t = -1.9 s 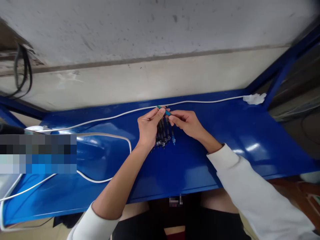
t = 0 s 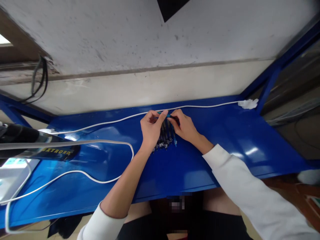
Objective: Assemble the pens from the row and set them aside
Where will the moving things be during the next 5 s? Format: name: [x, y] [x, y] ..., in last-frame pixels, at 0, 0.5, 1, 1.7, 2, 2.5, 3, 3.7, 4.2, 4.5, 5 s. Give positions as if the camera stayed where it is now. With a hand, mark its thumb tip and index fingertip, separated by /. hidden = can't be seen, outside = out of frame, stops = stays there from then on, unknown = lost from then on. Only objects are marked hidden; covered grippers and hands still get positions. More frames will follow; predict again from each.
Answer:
teal-blue click pen: [169, 116] [164, 111] [158, 110] [143, 107] [144, 108] [155, 109] [153, 109] [152, 108] [151, 108] [153, 110] [152, 111]
left hand: [167, 110]/[161, 119] [167, 112]/[164, 106] [162, 109]/[159, 117] [138, 103]/[142, 111] [139, 103]/[143, 112] [153, 105]/[155, 108] [150, 104]/[154, 108] [150, 104]/[153, 109] [158, 107]/[154, 109] [161, 109]/[156, 108] [161, 108]/[159, 110]
right hand: [169, 119]/[170, 118] [167, 115]/[163, 114] [167, 115]/[166, 115] [169, 114]/[165, 112] [168, 114]/[165, 112] stops

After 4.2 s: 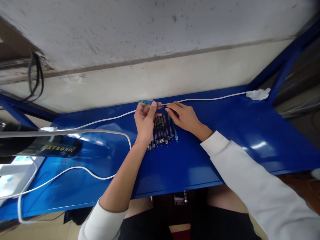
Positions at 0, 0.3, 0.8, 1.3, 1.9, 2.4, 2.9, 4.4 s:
teal-blue click pen: [150, 103] [152, 105] [151, 106] [153, 106] [158, 108] [143, 104] [144, 105] [163, 111]
left hand: [157, 101]/[153, 104] [160, 104]/[155, 103] [160, 103]/[159, 104] [160, 103]/[159, 107] [168, 107]/[165, 107] [148, 99]/[150, 106] [151, 100]/[151, 107] [172, 111]/[170, 107]
right hand: [167, 110]/[164, 109] [167, 110]/[164, 109] [167, 111]/[164, 109] [166, 112]/[164, 109] [167, 112]/[165, 112] [168, 108]/[169, 108] [169, 108]/[170, 109] [167, 113]/[171, 112]

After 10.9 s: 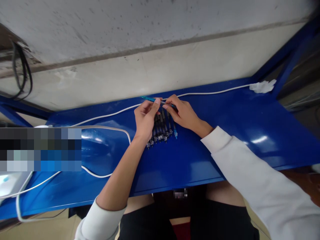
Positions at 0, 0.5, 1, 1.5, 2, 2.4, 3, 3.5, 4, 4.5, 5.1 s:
teal-blue click pen: [157, 101] [158, 101] [158, 100] [162, 98] [187, 100] [193, 102] [192, 102] [192, 102] [191, 96] [194, 86] [198, 103]
left hand: [161, 99]/[161, 104] [161, 99]/[162, 107] [160, 98]/[158, 106] [160, 98]/[159, 104] [144, 91]/[152, 99] [144, 92]/[152, 99] [145, 92]/[153, 99] [146, 92]/[153, 100] [148, 93]/[153, 102] [151, 96]/[153, 100] [152, 110]/[153, 108]
right hand: [164, 107]/[165, 106] [165, 105]/[168, 111] [164, 105]/[165, 107] [169, 94]/[173, 101] [195, 78]/[194, 90] [203, 83]/[202, 96] [201, 82]/[201, 95] [201, 82]/[201, 95] [198, 79]/[198, 91] [190, 83]/[190, 85] [195, 110]/[195, 106]

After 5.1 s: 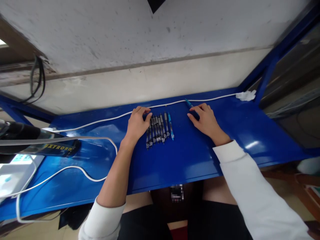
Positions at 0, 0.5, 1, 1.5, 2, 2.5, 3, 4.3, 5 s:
clear pen with grey grip: [147, 133] [147, 133] [149, 134] [146, 135] [144, 125] [149, 116] [154, 117] [163, 111] [162, 110]
left hand: [151, 114]/[152, 113] [151, 117]/[150, 116] [150, 123]/[148, 121] [149, 126]/[148, 121] [145, 116]/[144, 112] [144, 105]/[141, 106] [153, 107]/[150, 105] [156, 109]/[151, 108] [155, 106]/[157, 104]
right hand: [189, 115]/[189, 111] [190, 114]/[191, 111] [191, 113]/[191, 111] [191, 113]/[191, 112] [191, 113]/[191, 113] [191, 112]/[192, 111] [162, 110]/[164, 107] [155, 114]/[155, 115] [156, 112]/[155, 116]

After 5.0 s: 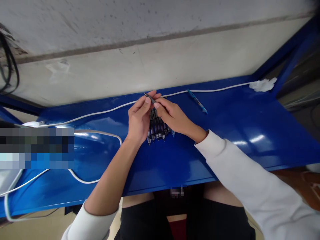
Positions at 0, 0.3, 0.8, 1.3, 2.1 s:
left hand: [152, 98]/[155, 94] [151, 98]/[155, 96] [152, 98]/[152, 98] [152, 98]/[152, 99] [153, 98]/[151, 100]

